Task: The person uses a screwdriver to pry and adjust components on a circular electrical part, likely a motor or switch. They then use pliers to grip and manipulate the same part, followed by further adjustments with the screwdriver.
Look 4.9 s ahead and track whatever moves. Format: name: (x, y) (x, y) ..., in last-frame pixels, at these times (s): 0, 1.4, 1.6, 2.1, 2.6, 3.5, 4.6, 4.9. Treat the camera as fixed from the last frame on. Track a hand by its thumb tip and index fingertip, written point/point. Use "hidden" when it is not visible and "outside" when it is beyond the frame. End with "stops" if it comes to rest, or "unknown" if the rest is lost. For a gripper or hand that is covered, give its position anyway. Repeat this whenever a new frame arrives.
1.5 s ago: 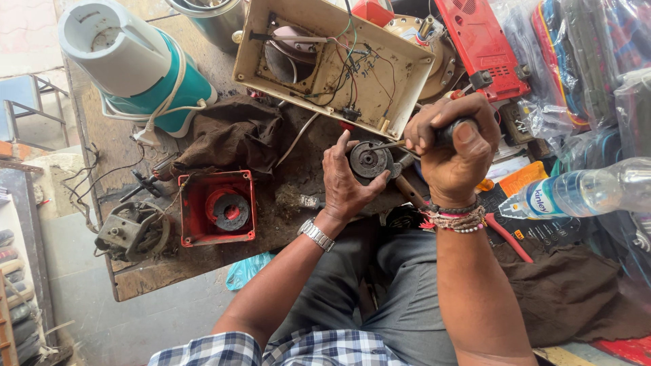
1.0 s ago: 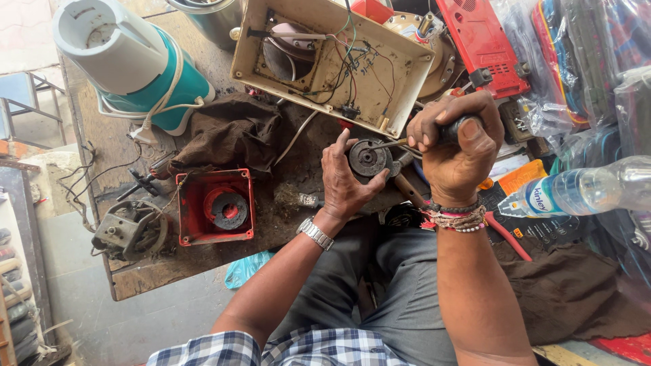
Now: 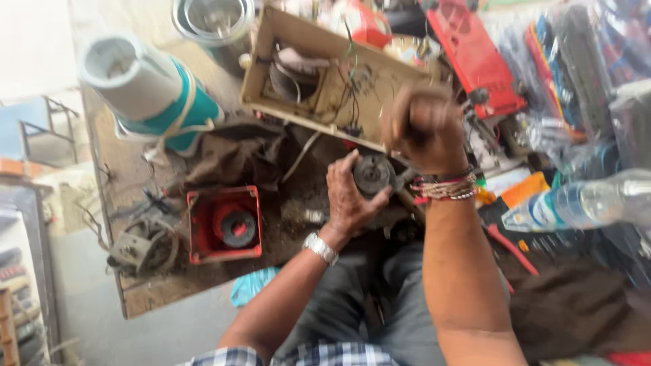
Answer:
black-handled screwdriver: (409, 132) (396, 139) (407, 148) (409, 179) (391, 141) (395, 138) (404, 135) (397, 130)
left hand: (388, 188)/(356, 149) (385, 187)/(359, 152) (387, 187)/(356, 151) (385, 188)/(372, 155) (386, 187)/(363, 157) (385, 186)/(371, 153) (385, 188)/(359, 155) (386, 188)/(358, 153)
right hand: (416, 111)/(396, 132) (407, 94)/(409, 102) (422, 110)/(423, 117) (382, 171)/(390, 171) (393, 135)/(383, 143) (412, 106)/(402, 108) (428, 102)/(410, 125) (406, 100)/(393, 102)

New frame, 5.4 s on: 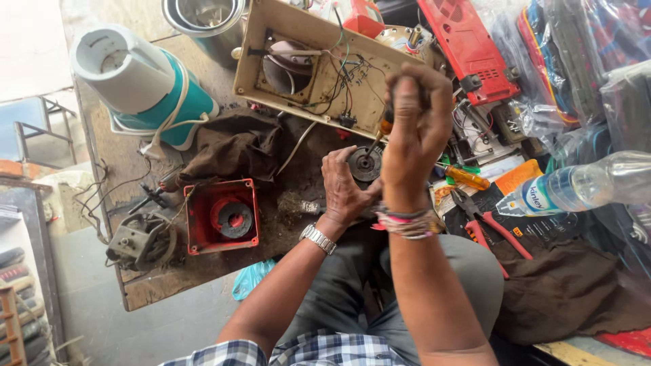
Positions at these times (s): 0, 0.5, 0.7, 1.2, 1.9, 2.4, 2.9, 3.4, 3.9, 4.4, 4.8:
black-handled screwdriver: (387, 122) (393, 124) (392, 119) (388, 122) (393, 117) (394, 117) (388, 109) (383, 123) (394, 132) (388, 132) (382, 131)
left hand: (381, 178)/(353, 145) (379, 178)/(353, 146) (382, 179)/(353, 147) (382, 177)/(354, 145) (378, 180)/(352, 147) (379, 179)/(352, 146) (383, 178)/(352, 147) (350, 147)/(346, 138) (354, 145)/(357, 139) stops
right hand: (402, 89)/(391, 90) (391, 86)/(393, 92) (382, 84)/(383, 90) (383, 90)/(379, 92) (366, 89)/(377, 86) (382, 77)/(384, 86) (366, 70)/(373, 74) (372, 84)/(370, 83) (393, 92)/(399, 102) (410, 83)/(397, 106) (392, 94)/(380, 109)

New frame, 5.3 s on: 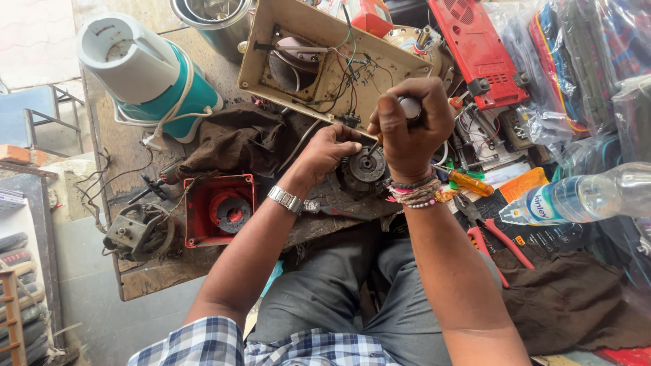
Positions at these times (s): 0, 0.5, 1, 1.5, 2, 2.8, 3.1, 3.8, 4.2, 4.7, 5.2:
round grey metal motor part: (366, 167) (368, 169) (363, 176) (362, 169) (356, 169) (354, 152) (351, 148) (371, 169) (371, 169) (362, 159) (369, 165)
black-handled screwdriver: (398, 122) (407, 120) (501, 157) (478, 159) (472, 156) stops
red-handled pliers: (486, 232) (486, 232) (486, 232) (486, 232) (484, 245) (535, 239) (413, 241) (401, 229) (405, 231) (400, 217) (404, 235)
left hand: (360, 145)/(360, 138) (357, 148)/(353, 142) (332, 178)/(315, 147) (380, 195)/(340, 143) (354, 167)/(334, 140) (327, 141)/(350, 136) (330, 147)/(347, 126) (358, 159)/(360, 143) (360, 164)/(359, 144) (343, 145)/(347, 141) (350, 153)/(360, 139)
right hand: (385, 96)/(394, 92) (406, 94)/(431, 76) (511, 149)/(539, 146) (493, 164)/(502, 151) (492, 268)/(487, 249) (493, 229)/(485, 224) (403, 251)/(387, 235) (382, 238)/(370, 206) (386, 238)/(376, 205) (378, 237)/(380, 204) (394, 238)/(373, 218)

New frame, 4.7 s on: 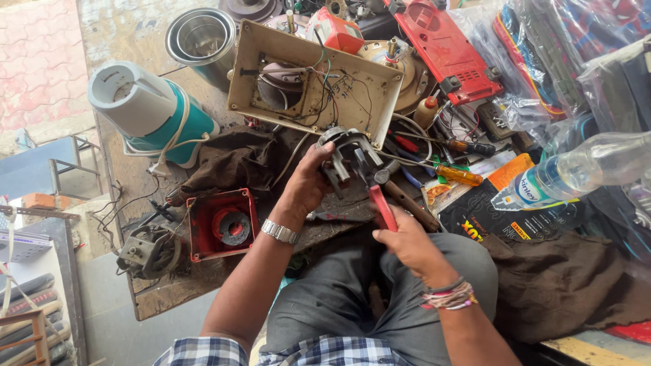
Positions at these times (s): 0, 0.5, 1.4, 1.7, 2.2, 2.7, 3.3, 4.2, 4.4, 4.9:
round grey metal motor part: (349, 158) (354, 161) (346, 158) (336, 153) (347, 155) (359, 163) (362, 166) (337, 157) (347, 163) (350, 172)
red-handled pliers: (376, 193) (372, 199) (373, 207) (375, 209) (366, 204) (371, 199) (376, 206) (379, 214) (390, 219) (365, 233)
left hand: (329, 146)/(334, 144) (334, 151)/(346, 140) (345, 162)/(329, 128) (336, 158)/(321, 124) (320, 138)/(339, 148) (333, 147)/(354, 154) (355, 169)/(352, 144) (328, 154)/(320, 133) (354, 193)/(334, 142) (345, 203)/(337, 147)
right hand: (374, 230)/(374, 200) (385, 225)/(365, 211) (378, 240)/(372, 218) (384, 240)/(374, 219) (373, 230)/(362, 218) (379, 222)/(361, 212) (378, 231)/(376, 199) (379, 242)/(371, 228) (388, 251)/(379, 231) (375, 263)/(359, 243)

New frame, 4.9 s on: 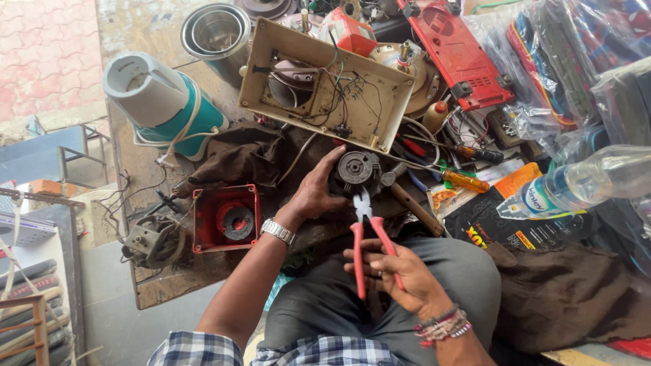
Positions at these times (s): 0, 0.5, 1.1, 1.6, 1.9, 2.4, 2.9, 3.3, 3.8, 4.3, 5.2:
round grey metal motor part: (356, 172) (358, 171) (355, 163) (350, 154) (354, 158) (356, 171) (355, 175) (356, 177) (344, 172) (348, 176) (348, 176)
red-handled pliers: (368, 233) (362, 226) (363, 204) (391, 213) (372, 209) (363, 217) (363, 223) (360, 226) (354, 226) (352, 229) (353, 223)
left hand: (349, 203)/(344, 146) (356, 206)/(341, 146) (349, 182)/(333, 135) (346, 180)/(331, 125) (345, 195)/(339, 124) (341, 205)/(345, 137) (330, 203)/(325, 178) (359, 230)/(369, 225) (355, 256)/(361, 214) (346, 259)/(362, 217) (344, 260)/(363, 212)
right hand: (376, 264)/(361, 243) (367, 262)/(351, 236) (387, 224)/(350, 201) (419, 246)/(375, 212) (396, 238)/(360, 206) (372, 262)/(353, 226) (362, 253)/(360, 237) (367, 257)/(370, 242) (356, 191)/(342, 156) (359, 192)/(354, 158) (365, 190)/(359, 161)

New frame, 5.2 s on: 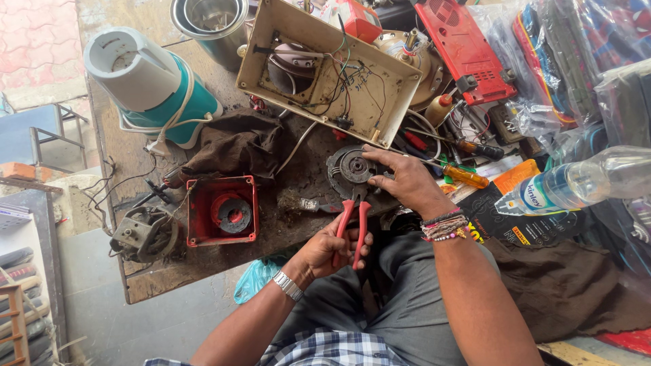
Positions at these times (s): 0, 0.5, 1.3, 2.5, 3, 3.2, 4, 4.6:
orange-handled screwdriver: (450, 171) (450, 171) (440, 151) (459, 146) (411, 155) (409, 153) (470, 154) (448, 168)
right hand: (370, 184)/(364, 154) (443, 149)/(441, 127) (463, 165)/(478, 150) (459, 141)/(523, 113) (403, 157)/(446, 118) (403, 156)/(443, 116) (501, 148)/(516, 148) (469, 161)/(477, 143)

